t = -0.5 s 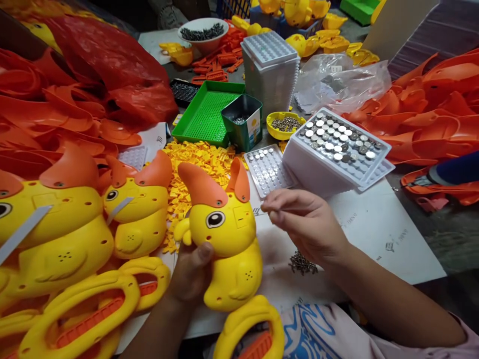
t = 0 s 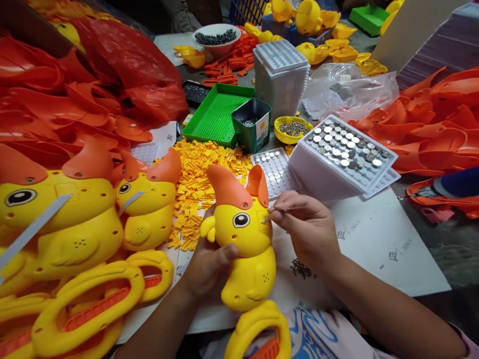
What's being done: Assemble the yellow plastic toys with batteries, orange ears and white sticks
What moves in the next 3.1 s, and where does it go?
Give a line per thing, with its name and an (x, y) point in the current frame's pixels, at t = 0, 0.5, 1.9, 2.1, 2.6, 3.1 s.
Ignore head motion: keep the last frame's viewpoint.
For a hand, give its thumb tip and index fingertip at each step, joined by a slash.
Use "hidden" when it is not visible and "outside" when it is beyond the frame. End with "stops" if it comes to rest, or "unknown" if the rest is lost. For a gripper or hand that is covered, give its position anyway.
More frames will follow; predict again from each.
yellow duck toy with orange beak: (247, 251) (241, 255) (241, 253) (241, 252) (236, 257) (242, 261)
white plastic stick with round tab: (296, 208) (317, 241) (304, 238) (289, 226) (276, 288) (236, 266)
left hand: (236, 245)/(231, 203) (232, 250)/(225, 207) (228, 248)/(241, 216) (229, 248)/(247, 222) (228, 250)/(244, 219) (243, 270)/(229, 209)
right hand: (271, 210)/(281, 211) (256, 229)/(268, 232) (261, 222)/(264, 230) (262, 222)/(263, 236) (255, 236)/(262, 194) (246, 236)/(261, 186)

